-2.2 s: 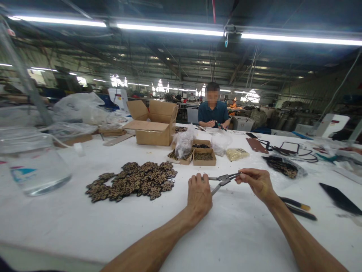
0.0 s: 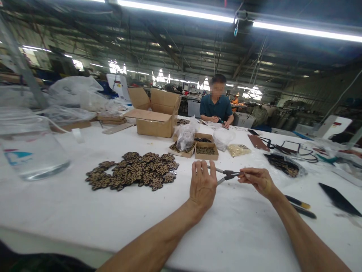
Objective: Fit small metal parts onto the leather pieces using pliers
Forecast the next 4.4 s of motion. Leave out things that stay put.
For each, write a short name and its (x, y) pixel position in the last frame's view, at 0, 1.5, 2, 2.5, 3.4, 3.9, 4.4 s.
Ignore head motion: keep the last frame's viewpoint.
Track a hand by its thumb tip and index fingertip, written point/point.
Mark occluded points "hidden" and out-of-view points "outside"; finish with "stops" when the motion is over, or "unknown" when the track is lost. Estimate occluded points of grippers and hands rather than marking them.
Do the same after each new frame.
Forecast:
grey metal long-nose pliers: (228, 175) (228, 176) (229, 176) (228, 176) (218, 180) stops
left hand: (208, 176)/(213, 161) (208, 177)/(212, 163) (208, 179)/(211, 164) (208, 190)/(211, 170) (199, 198)/(208, 196) (199, 198)/(206, 198) (201, 197)/(204, 193)

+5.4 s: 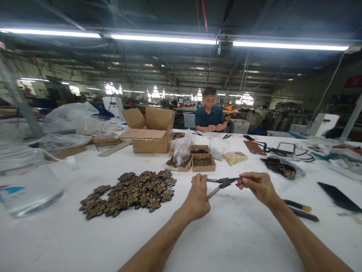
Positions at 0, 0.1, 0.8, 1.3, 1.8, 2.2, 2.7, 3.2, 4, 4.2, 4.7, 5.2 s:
grey metal long-nose pliers: (223, 182) (224, 182) (223, 182) (223, 183) (224, 184) (224, 185) (224, 186) (216, 179) (214, 176) (214, 176) (214, 177) (217, 180)
left hand: (202, 202)/(210, 180) (202, 202)/(210, 179) (205, 204)/(206, 174) (205, 206)/(204, 175) (204, 205)/(207, 186) (205, 206)/(208, 189) (205, 206)/(208, 190) (201, 202)/(203, 183) (202, 199)/(201, 181) (202, 199)/(202, 180) (202, 199)/(203, 181) (202, 201)/(205, 184)
right hand: (244, 181)/(241, 176) (244, 181)/(241, 176) (243, 182)/(240, 177) (243, 182)/(240, 176) (243, 182)/(240, 176) (243, 182)/(240, 176) (243, 183)/(240, 177) (239, 184)/(237, 182) (252, 185)/(251, 184) (249, 185)/(249, 184) (249, 185)/(250, 185) (251, 186)/(253, 188)

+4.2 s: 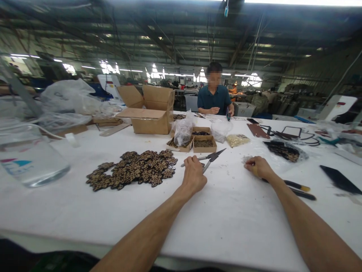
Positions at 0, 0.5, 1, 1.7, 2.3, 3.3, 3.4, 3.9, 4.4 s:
grey metal long-nose pliers: (212, 156) (212, 157) (215, 160) (219, 160) stops
left hand: (199, 177)/(199, 160) (200, 177)/(200, 161) (199, 179)/(202, 164) (202, 179)/(205, 161) (202, 178)/(205, 162) (203, 180)/(205, 164) stops
right hand: (247, 166)/(247, 165) (247, 166)/(247, 166) (249, 167)/(251, 168) (249, 173)/(249, 171) (249, 174)/(249, 174) (242, 177)/(242, 177) (243, 180)/(242, 180) (243, 184)/(242, 185) (239, 173)/(240, 172)

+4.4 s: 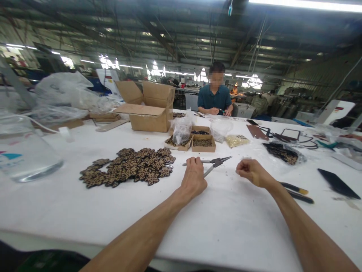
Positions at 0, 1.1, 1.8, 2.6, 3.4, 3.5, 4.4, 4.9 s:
grey metal long-nose pliers: (217, 162) (221, 166) (223, 167) (226, 171) (224, 169) (223, 169) (219, 171) (219, 168)
left hand: (199, 181)/(203, 165) (204, 184)/(207, 157) (203, 185)/(211, 158) (205, 185)/(214, 161) (203, 185)/(212, 167) (203, 185)/(211, 167) (202, 187)/(206, 159) (200, 186)/(204, 152)
right hand: (238, 174)/(239, 173) (242, 162)/(242, 160) (245, 165)/(243, 163) (249, 171)/(245, 169) (245, 172)/(242, 165) (241, 172)/(241, 165) (241, 169)/(238, 165) (243, 167)/(238, 164)

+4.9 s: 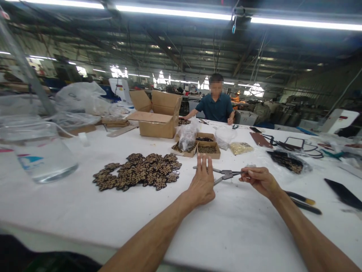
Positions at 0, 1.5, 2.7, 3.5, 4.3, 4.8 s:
grey metal long-nose pliers: (226, 174) (223, 178) (221, 173) (220, 174) (217, 175) (216, 180)
left hand: (208, 191)/(212, 158) (211, 191)/(211, 166) (209, 186)/(213, 179) (207, 185)/(211, 178) (205, 184)/(208, 179) (207, 198)/(206, 190)
right hand: (249, 173)/(245, 170) (247, 174)/(243, 171) (250, 170)/(247, 166) (244, 175)/(242, 169) (241, 172)/(237, 170) (209, 155)/(204, 137)

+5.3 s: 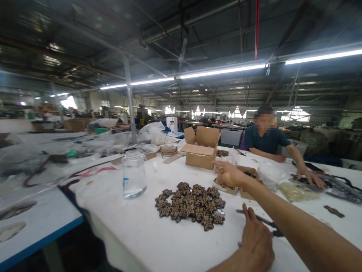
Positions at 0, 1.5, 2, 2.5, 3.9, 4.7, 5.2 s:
grey metal long-nose pliers: (275, 229) (285, 236) (282, 224) (279, 214) (279, 215) (283, 218) (279, 215)
left hand: (272, 250)/(264, 232) (263, 229)/(253, 212) unknown

